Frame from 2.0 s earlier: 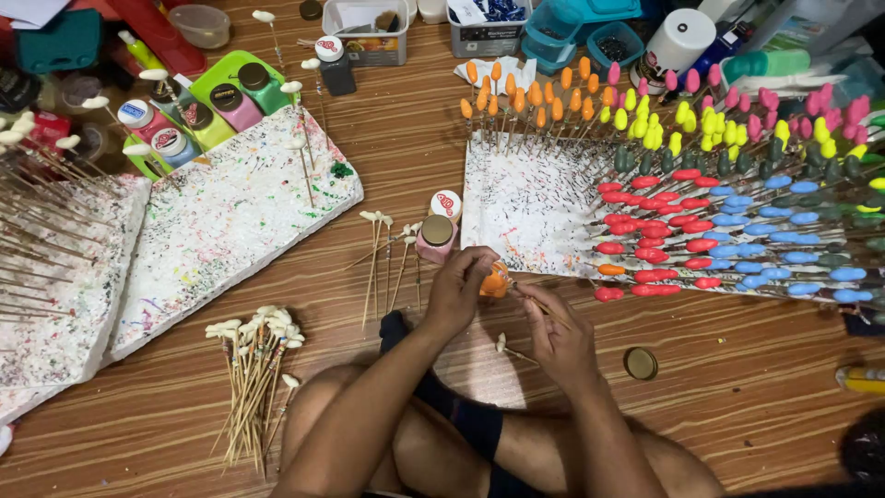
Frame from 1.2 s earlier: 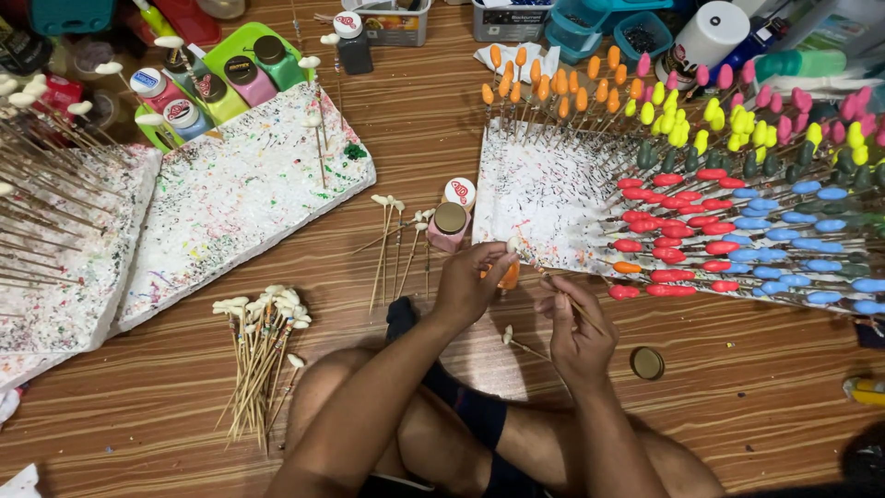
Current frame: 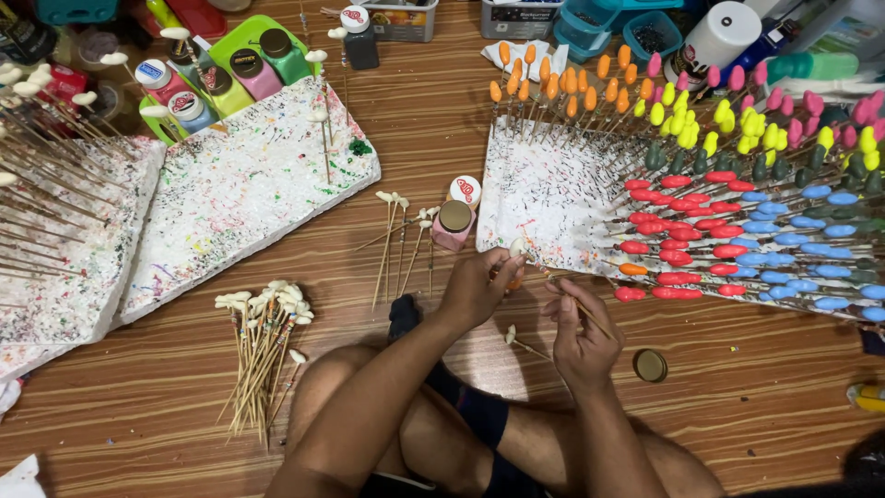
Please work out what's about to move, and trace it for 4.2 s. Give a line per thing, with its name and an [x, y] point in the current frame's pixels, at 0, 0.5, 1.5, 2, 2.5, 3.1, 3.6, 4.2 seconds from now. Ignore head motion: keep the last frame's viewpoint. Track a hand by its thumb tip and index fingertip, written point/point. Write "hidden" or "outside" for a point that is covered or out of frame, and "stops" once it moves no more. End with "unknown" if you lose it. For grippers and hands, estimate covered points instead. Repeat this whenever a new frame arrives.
wooden skewer with a molded tip: [564, 292] [567, 293] [597, 296] [550, 284] [537, 282] stops
left hand: [520, 263]/[517, 272] [520, 263]/[519, 270] [503, 253]/[521, 266] [494, 290]/[504, 291] [503, 306]/[508, 306] [510, 304]/[516, 306] [513, 304]/[520, 307] [517, 290]/[523, 292]
right hand: [571, 297]/[562, 282] [573, 298]/[566, 282] [629, 312]/[620, 296] [565, 291]/[556, 279] [532, 285]/[528, 286] [531, 282]/[523, 277] [532, 282]/[523, 286] [541, 284]/[533, 280]

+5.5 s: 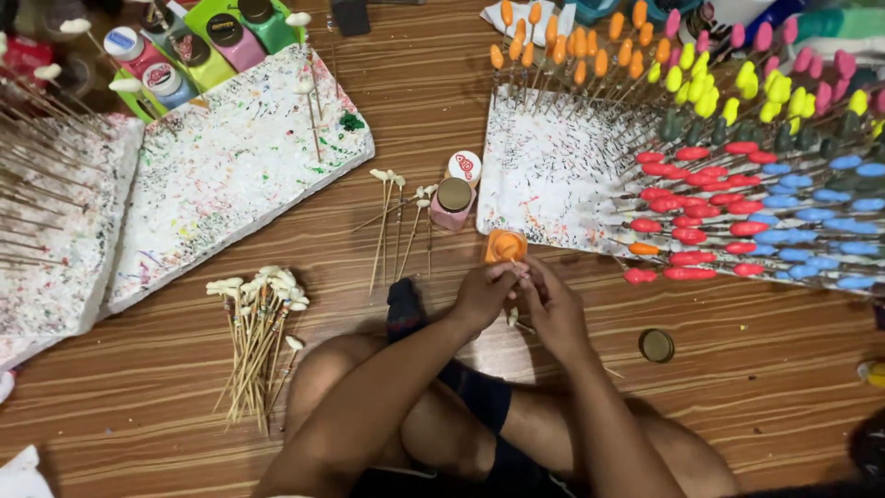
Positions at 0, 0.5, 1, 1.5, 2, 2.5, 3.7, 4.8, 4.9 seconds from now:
left hand: [521, 271]/[525, 272] [512, 298]/[495, 305] [516, 270]/[493, 231] [513, 271]/[495, 233] stops
right hand: [522, 287]/[520, 256] [537, 274]/[533, 262] [546, 273]/[542, 262] [540, 275]/[537, 265] [535, 278]/[534, 267] [535, 281]/[531, 271] [546, 275]/[543, 266] [546, 278]/[543, 265] [538, 286]/[533, 266]

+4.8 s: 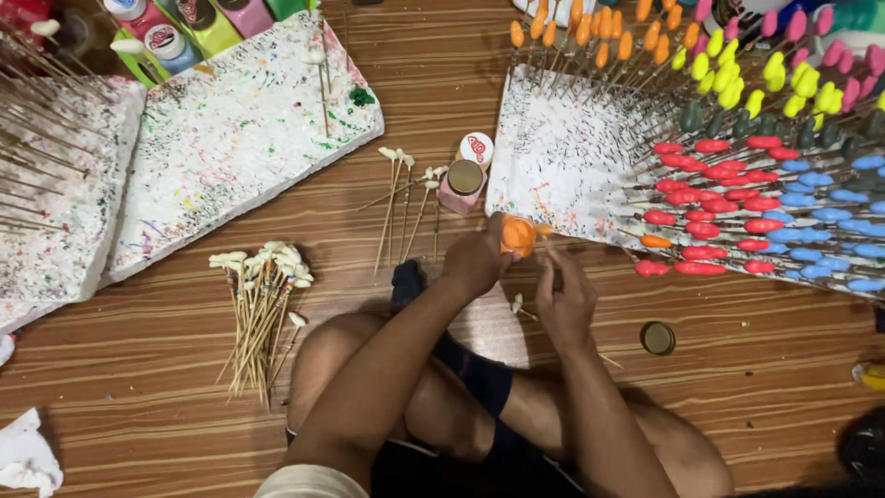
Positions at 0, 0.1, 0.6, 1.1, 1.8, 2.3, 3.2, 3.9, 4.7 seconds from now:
wooden skewer with a molded tip: [567, 288] [564, 292] [567, 286] [570, 287] [562, 288] [558, 291] [556, 292] [564, 292] [598, 271]
left hand: [513, 255]/[499, 219] [510, 255]/[497, 218] [512, 254]/[499, 218] [512, 252]/[499, 217] [511, 253]/[498, 217] [514, 252]/[502, 212] [514, 254]/[501, 213] [513, 253]/[502, 218] [552, 262]/[560, 255]
right hand: [550, 261]/[547, 248] [541, 270]/[536, 249] [547, 259]/[543, 246] [551, 261]/[548, 247] [537, 259]/[535, 248] [537, 261]/[534, 248] [541, 263]/[540, 246] [549, 263]/[555, 245] [574, 264]/[581, 242]

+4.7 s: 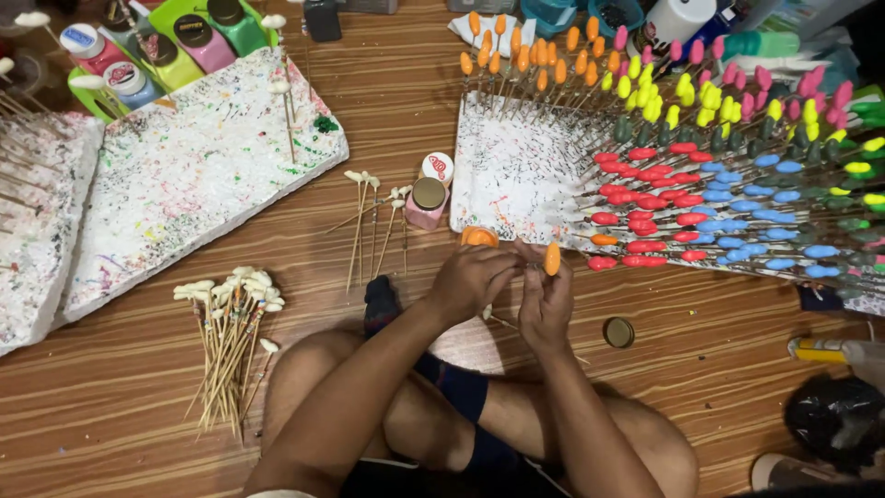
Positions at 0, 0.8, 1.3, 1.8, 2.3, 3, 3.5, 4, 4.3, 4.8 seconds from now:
wooden skewer with a molded tip: [552, 274] [551, 160] [578, 120] [579, 126] [577, 129] [578, 136] [588, 114] stops
wooden skewer with a molded tip: [509, 324] [509, 324] [509, 324] [509, 324] [509, 324] [509, 324] [509, 324] [509, 324] [509, 324] [541, 307]
left hand: [512, 271]/[519, 265] [537, 187]/[540, 177] [561, 138]/[568, 133] [566, 144]/[569, 142] [560, 147]/[564, 142] [559, 152]/[565, 143] [529, 171]/[530, 154] [466, 260]/[468, 237] [459, 263]/[461, 242] [461, 272]/[462, 249]
right hand: [530, 271]/[535, 251] [518, 236]/[535, 217] [525, 233]/[544, 216] [522, 234]/[542, 217] [523, 236]/[542, 217] [525, 236]/[545, 217] [517, 243]/[533, 219] [560, 275]/[564, 257] [568, 282]/[571, 267] [515, 288]/[512, 282]

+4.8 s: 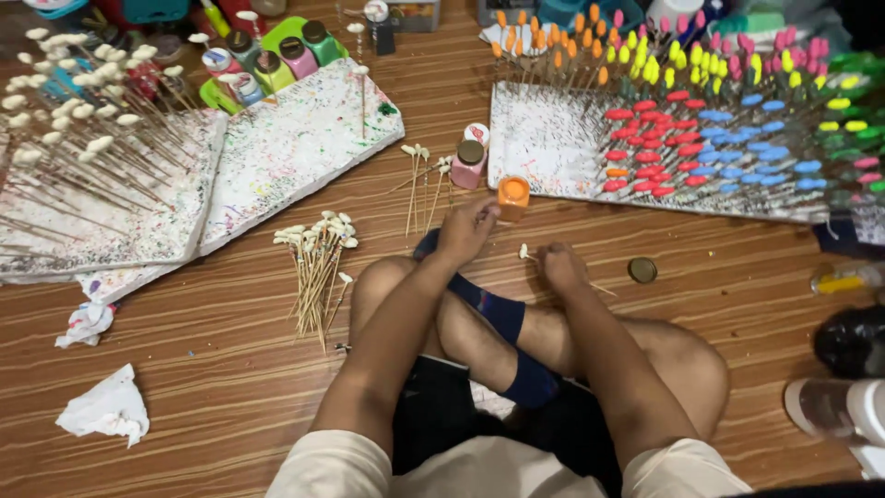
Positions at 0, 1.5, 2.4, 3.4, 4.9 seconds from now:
wooden skewer with a molded tip: [567, 273] [596, 198] [545, 245] [544, 212] [573, 177]
left hand: [495, 215]/[496, 198] [517, 223]/[522, 216] [522, 205]/[526, 200] [523, 181]/[528, 196] [508, 184]/[520, 195]
right hand: [543, 261]/[540, 258] [635, 192]/[637, 181] [530, 216]/[528, 205] [531, 221]/[528, 208] [560, 186]/[555, 179]

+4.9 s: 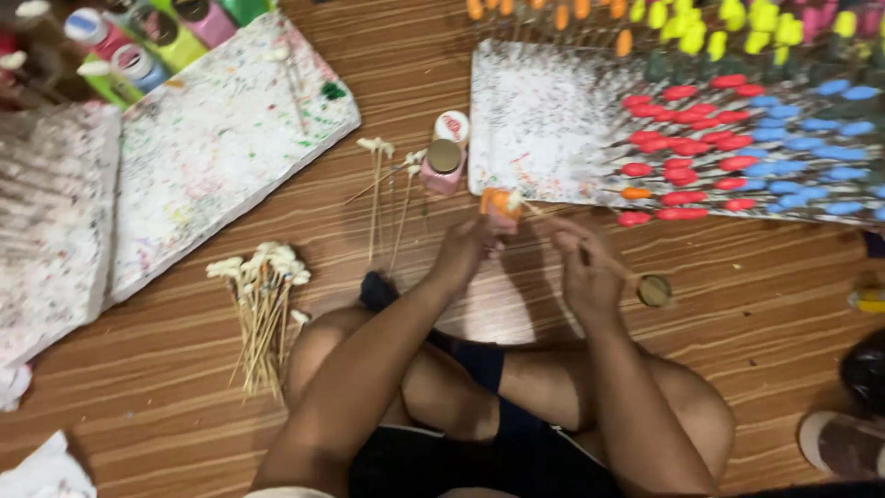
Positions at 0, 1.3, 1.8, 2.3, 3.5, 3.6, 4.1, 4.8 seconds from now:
wooden skewer with a molded tip: [574, 239] [545, 220] [545, 220] [544, 220] [546, 222] [547, 222] [566, 224] [567, 233]
left hand: [491, 213]/[508, 225] [510, 248]/[516, 256] [511, 249]/[516, 260] [512, 248]/[517, 258] [513, 249]/[516, 259] [513, 249]/[516, 259] [514, 248]/[517, 257] [515, 241]/[524, 239]
right hand: [558, 232]/[552, 219] [528, 215]/[522, 214] [531, 214]/[521, 222] [534, 213]/[525, 224] [532, 213]/[524, 225] [531, 212]/[525, 227] [538, 214]/[526, 219] [541, 219]/[531, 222]

